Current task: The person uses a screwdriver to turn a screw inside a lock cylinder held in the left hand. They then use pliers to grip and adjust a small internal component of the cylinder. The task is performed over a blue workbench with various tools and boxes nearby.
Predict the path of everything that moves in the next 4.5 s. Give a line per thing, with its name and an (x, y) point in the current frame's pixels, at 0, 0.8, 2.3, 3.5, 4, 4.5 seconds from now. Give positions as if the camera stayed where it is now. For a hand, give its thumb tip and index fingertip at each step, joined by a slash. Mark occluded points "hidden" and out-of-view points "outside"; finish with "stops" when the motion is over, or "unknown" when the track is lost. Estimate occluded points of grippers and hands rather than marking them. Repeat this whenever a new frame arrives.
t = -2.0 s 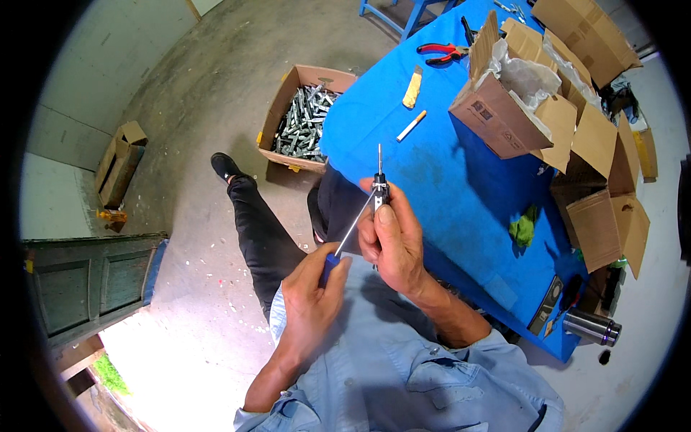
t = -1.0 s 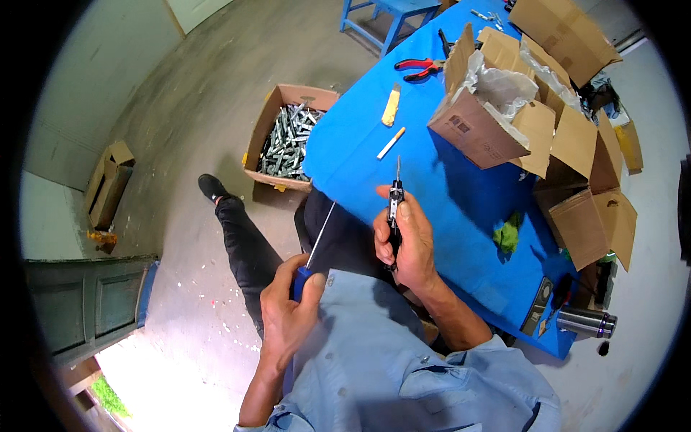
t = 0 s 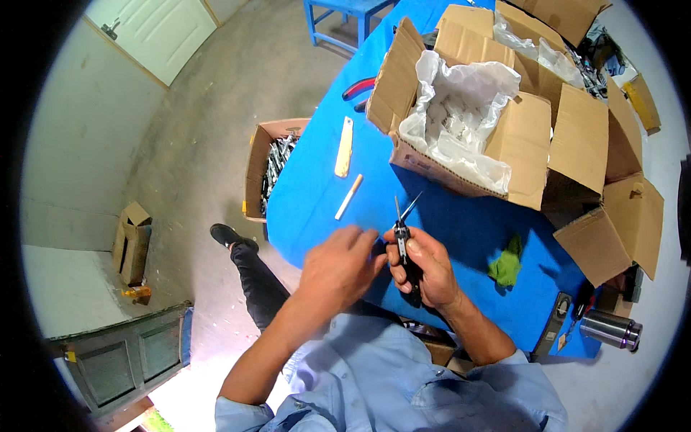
black tool with thin metal tips: (404, 246) (404, 255) (348, 307) (324, 320) (328, 322) (334, 330)
red and black pliers: (363, 93) hidden (301, 323) (303, 337) (298, 335) (284, 335)
left hand: (378, 260)/(375, 236) (357, 94)/(358, 85) (323, 347)/(324, 320) (318, 349)/(326, 335) (323, 357)/(326, 332) (308, 347)/(314, 337)
right hand: (411, 239)/(387, 236) (406, 245)/(380, 243) (345, 310)/(332, 297) (312, 339)/(313, 314) (312, 344)/(313, 319) (320, 353)/(322, 332)

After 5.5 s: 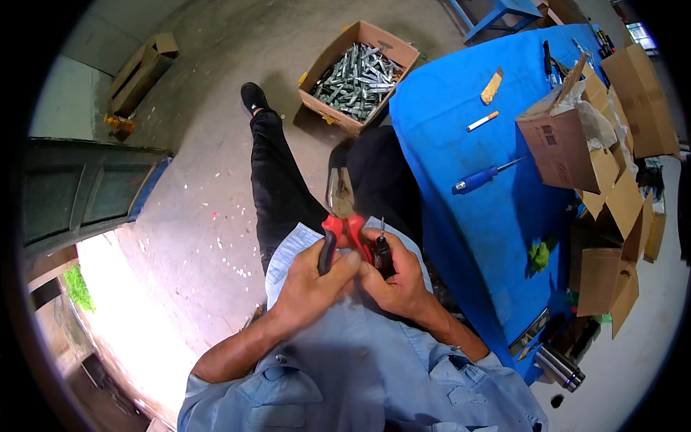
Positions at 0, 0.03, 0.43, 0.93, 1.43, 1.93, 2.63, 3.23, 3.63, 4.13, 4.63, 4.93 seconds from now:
black tool with thin metal tips: (382, 251) (383, 249) (391, 243) (383, 247) (384, 246) (395, 237) (397, 224) (393, 223) (390, 225) (389, 221) (395, 206) (405, 216)
red and black pliers: (343, 224) (343, 222) (346, 223) (335, 222) (337, 224) (320, 225) (333, 235) (336, 237) (334, 239) (335, 238) (339, 239) (334, 231)
left hand: (354, 257)/(354, 255) (352, 254)/(353, 252) (354, 251)/(361, 234) (350, 243)/(364, 229) (352, 254)/(359, 231) (328, 258)/(325, 231) (303, 268)/(313, 216) (303, 264)/(317, 218) (303, 255)/(314, 218) (305, 251)/(314, 223) (315, 263)/(326, 227) (321, 254)/(326, 223)
right hand: (360, 269)/(364, 235) (359, 268)/(362, 234) (373, 247)/(371, 238) (362, 249)/(362, 241) (366, 249)/(364, 242) (404, 224)/(374, 215) (396, 225)/(375, 202) (390, 230)/(373, 216) (381, 238)/(374, 221) (380, 236)/(376, 217) (389, 217)/(382, 204) (407, 213)/(382, 211)

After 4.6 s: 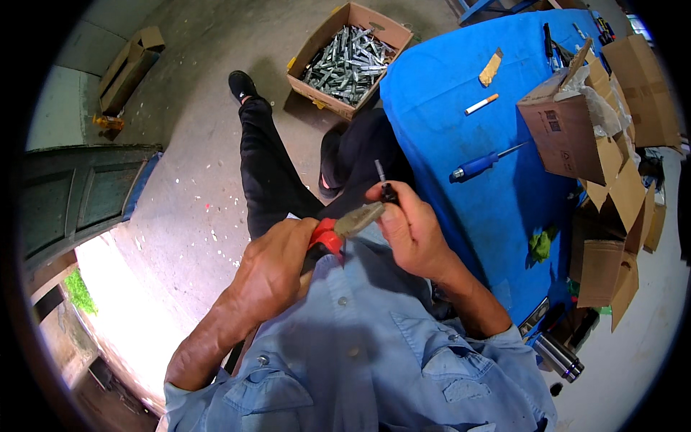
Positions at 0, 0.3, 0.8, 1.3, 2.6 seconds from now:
black tool with thin metal tips: (389, 197) (399, 208) (398, 215) (395, 215) (520, 206)
red and black pliers: (329, 233) (324, 225) (328, 228) (317, 214) (477, 141)
left hand: (305, 259)/(315, 222) (311, 250)/(314, 217) (304, 249)/(319, 217) (281, 239)/(297, 189) (467, 161)/(470, 126)
right hand: (381, 209)/(375, 194) (401, 205)/(374, 203) (400, 210)/(369, 197) (396, 220)/(368, 195) (518, 209)/(527, 204)

